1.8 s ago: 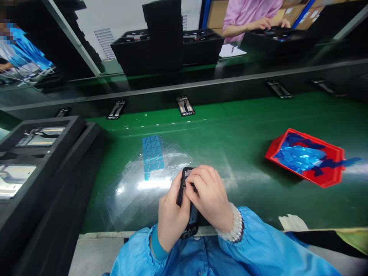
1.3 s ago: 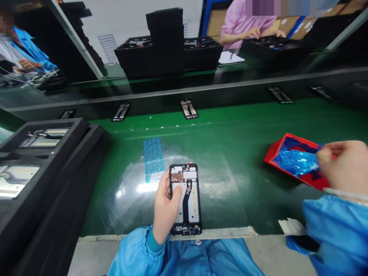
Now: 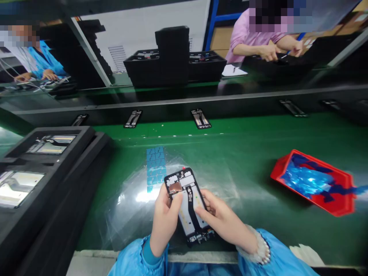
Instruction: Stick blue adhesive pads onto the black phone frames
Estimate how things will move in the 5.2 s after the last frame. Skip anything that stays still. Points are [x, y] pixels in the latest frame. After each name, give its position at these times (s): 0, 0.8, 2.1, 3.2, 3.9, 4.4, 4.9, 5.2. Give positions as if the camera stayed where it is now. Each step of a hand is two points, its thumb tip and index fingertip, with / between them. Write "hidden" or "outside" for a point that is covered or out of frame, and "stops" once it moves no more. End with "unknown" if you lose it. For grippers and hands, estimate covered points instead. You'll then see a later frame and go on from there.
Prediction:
black phone frame: [189, 206] [226, 112] [254, 122] stops
black phone frame: [201, 118] [201, 118] [201, 118] [201, 118] [201, 118] [195, 199] [195, 213] [195, 215]
blue adhesive pad: hidden hidden hidden [177, 195] [199, 187] [215, 187] [191, 190] [191, 191]
left hand: [181, 190]/[179, 180] [173, 182]/[173, 174] [167, 182]/[166, 169] [176, 191]/[179, 192] [176, 188]/[178, 181] [186, 187]/[180, 170] [190, 193]/[190, 177] [190, 194]/[190, 178]
right hand: [195, 205]/[189, 190] [227, 105]/[229, 100] [172, 177]/[171, 177] [180, 189]/[182, 196] [203, 192]/[201, 192] [209, 208]/[214, 190] [197, 186]/[198, 195] [197, 186]/[199, 195]

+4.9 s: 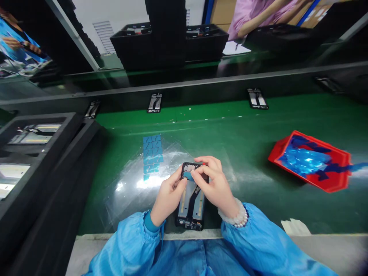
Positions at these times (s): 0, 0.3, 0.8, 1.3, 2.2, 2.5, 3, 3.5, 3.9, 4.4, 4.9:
black phone frame: [192, 196] [192, 198] [193, 197] [195, 198] [197, 197] [197, 197] [198, 196] [198, 195] [200, 192] [200, 193] [202, 193]
left hand: [187, 179]/[187, 163] [187, 179]/[187, 164] [188, 180]/[189, 165] [189, 175]/[192, 169] [190, 176]/[189, 170] [189, 176]/[188, 170] [192, 178]/[189, 168] [188, 178]/[187, 170] [189, 179]/[187, 169] [190, 179]/[185, 163] [192, 180]/[186, 162]
right hand: [194, 171]/[195, 180] [194, 171]/[195, 179] [194, 171]/[195, 180] [196, 172]/[198, 180] [195, 174]/[194, 178] [195, 175]/[193, 180] [198, 175]/[197, 181] [195, 175]/[197, 179] [197, 173]/[198, 162] [199, 178]/[193, 163] [198, 176]/[196, 164]

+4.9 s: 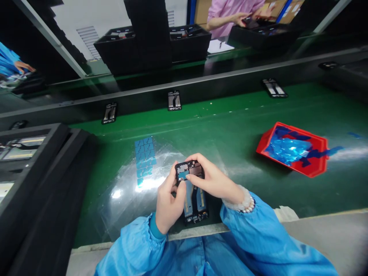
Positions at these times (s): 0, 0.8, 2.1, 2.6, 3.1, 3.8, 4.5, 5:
black phone frame: [193, 192] [192, 195] [190, 198] [190, 198] [189, 199] [186, 214] [185, 207] [188, 196]
blue adhesive pad: [183, 176] [184, 175] hidden hidden [183, 176] hidden hidden [194, 180]
right hand: [188, 175]/[185, 164] [184, 177]/[188, 165] [185, 174]/[183, 177] [181, 178]/[179, 178] [184, 177]/[179, 166] [189, 185]/[184, 185] [185, 183]/[186, 185] [206, 177]/[204, 179]

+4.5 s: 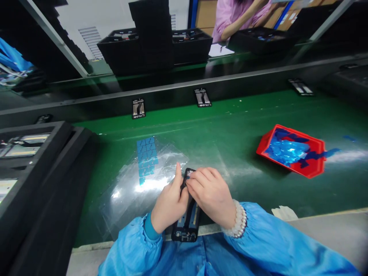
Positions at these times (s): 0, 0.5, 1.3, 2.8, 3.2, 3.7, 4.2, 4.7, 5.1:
black phone frame: [188, 206] [191, 196] [182, 191] [197, 99] stops
black phone frame: [202, 97] [202, 97] [202, 97] [216, 87] [198, 164] [188, 176] stops
blue adhesive pad: hidden hidden hidden hidden hidden hidden [147, 167] [150, 164] [169, 180]
left hand: [184, 188]/[178, 163] [183, 184]/[176, 162] [168, 172]/[167, 166] [167, 171]/[170, 167] [140, 170]/[141, 162] [155, 177]/[151, 161] [151, 172]/[151, 165] [149, 172]/[147, 160] [165, 180]/[169, 174]
right hand: [188, 182]/[189, 185] [209, 176]/[207, 178] [191, 192]/[187, 181] [212, 93]/[227, 91] [202, 176]/[210, 158] [158, 166]/[158, 167] [151, 165]/[150, 165] [154, 163]/[156, 166] [171, 178]/[177, 182]

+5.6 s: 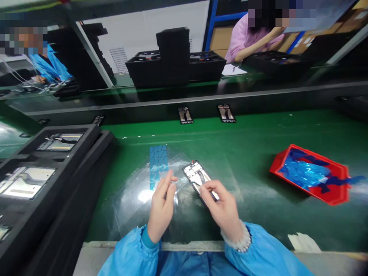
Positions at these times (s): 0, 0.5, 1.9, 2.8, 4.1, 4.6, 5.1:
black phone frame: [201, 182] [197, 196] [197, 204] stops
blue adhesive pad: [201, 189] [207, 188] [191, 184] [193, 186] stops
left hand: [174, 183]/[174, 173] [186, 181]/[175, 167] [193, 190]/[190, 173] [191, 183]/[191, 176] [189, 184]/[189, 176] [188, 184]/[188, 174] [188, 187]/[189, 170]
right hand: [199, 188]/[200, 190] [205, 201]/[208, 189] [197, 182]/[197, 189] [197, 183]/[197, 188] [197, 184]/[197, 188] [201, 184]/[207, 170] [194, 186]/[205, 174]

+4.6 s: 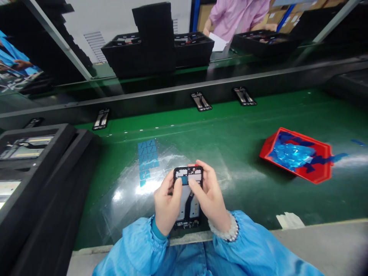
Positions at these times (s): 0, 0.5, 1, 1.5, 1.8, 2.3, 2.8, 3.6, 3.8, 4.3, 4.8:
black phone frame: [188, 199] [187, 198] [189, 199] [190, 203] [190, 202] [190, 201] [185, 191] [186, 193] [189, 194] [191, 200] [189, 195]
left hand: [178, 180]/[177, 169] [177, 182]/[178, 165] [183, 187]/[180, 165] [184, 187]/[180, 166] [184, 185]/[179, 164] [185, 188]/[179, 165] [177, 178]/[174, 163] [180, 181]/[180, 168] [184, 183]/[180, 165] [186, 184]/[183, 165] [184, 181]/[183, 167]
right hand: [191, 178]/[197, 162] [184, 181]/[194, 167] [191, 179]/[195, 168] [194, 177]/[196, 167] [189, 181]/[186, 179] [187, 178]/[185, 179] [320, 145]/[318, 150] [192, 185]/[184, 173] [192, 186]/[182, 178] [194, 183]/[182, 179] [194, 183]/[182, 176]

